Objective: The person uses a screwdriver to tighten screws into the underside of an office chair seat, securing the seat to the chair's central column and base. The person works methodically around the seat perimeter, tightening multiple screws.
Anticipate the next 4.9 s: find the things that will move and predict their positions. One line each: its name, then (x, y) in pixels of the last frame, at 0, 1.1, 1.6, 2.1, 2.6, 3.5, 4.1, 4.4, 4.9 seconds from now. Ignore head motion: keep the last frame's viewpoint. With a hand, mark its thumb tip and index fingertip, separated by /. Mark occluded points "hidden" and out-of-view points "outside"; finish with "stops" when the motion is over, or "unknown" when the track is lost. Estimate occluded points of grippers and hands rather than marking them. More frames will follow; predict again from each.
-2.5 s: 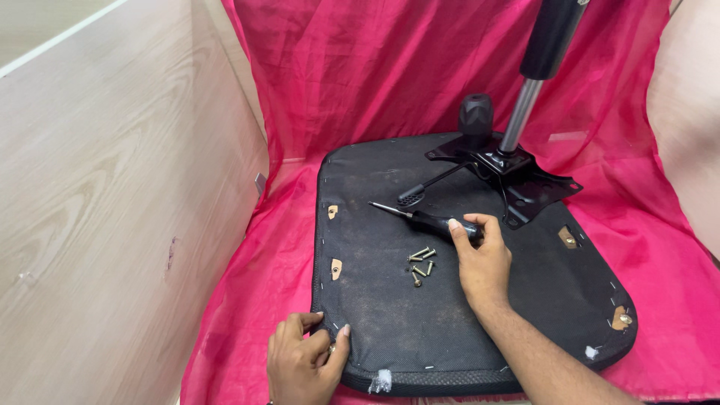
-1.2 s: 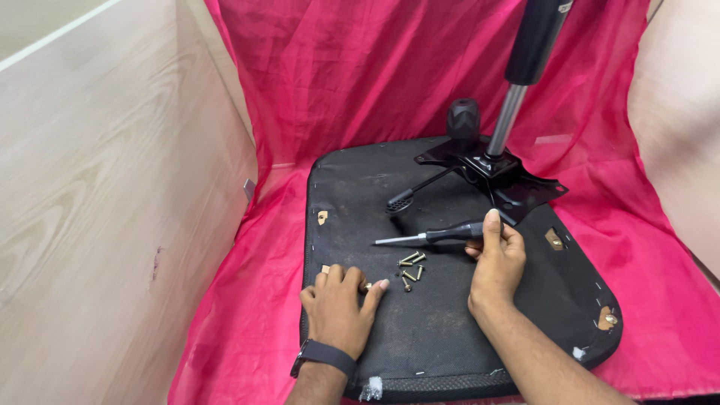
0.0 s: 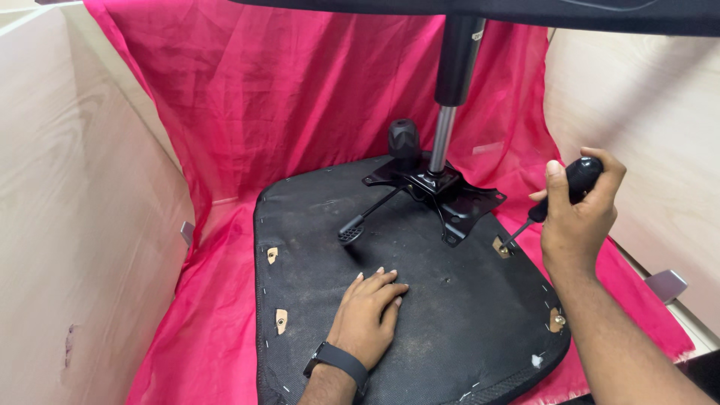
black-handled screwdriver: (549, 205) (558, 206) (561, 207) (556, 211) (533, 197) (534, 206) stops
left hand: (398, 300)/(404, 288) (407, 302)/(400, 270) (407, 300)/(401, 272) (404, 300)/(401, 272) (403, 299)/(398, 274) (397, 298)/(392, 275) (386, 293)/(388, 286) (383, 294)/(387, 289) (392, 297)/(385, 274)
right hand: (551, 163)/(583, 153) (554, 178)/(597, 143) (555, 180)/(594, 147) (549, 187)/(588, 153) (532, 165)/(550, 136) (537, 164)/(563, 148) (533, 161)/(554, 145) (560, 170)/(564, 150) (557, 171)/(562, 143)

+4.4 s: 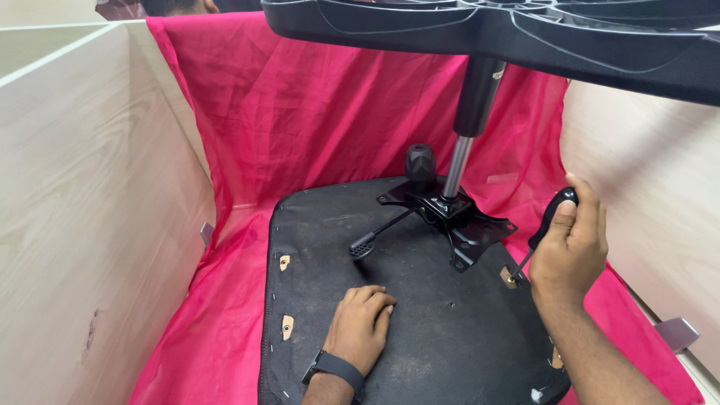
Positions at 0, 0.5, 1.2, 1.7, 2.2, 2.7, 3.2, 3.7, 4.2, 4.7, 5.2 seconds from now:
black-handled screwdriver: (541, 233) (541, 233) (539, 240) (542, 241) (542, 247) (545, 247) (541, 239) stops
left hand: (389, 307)/(392, 302) (398, 311)/(392, 287) (392, 311)/(389, 293) (386, 308)/(386, 306) (371, 319)/(382, 310) (364, 319)/(377, 297) (372, 310)/(377, 294) stops
right hand: (568, 199)/(572, 180) (565, 200)/(571, 173) (557, 201)/(570, 184) (565, 202)/(573, 190) (572, 205)/(570, 198) (570, 206)/(581, 191) (561, 199)/(574, 184) (554, 201)/(572, 186) (551, 194)/(568, 176) (556, 201)/(561, 187) (561, 196)/(571, 182)

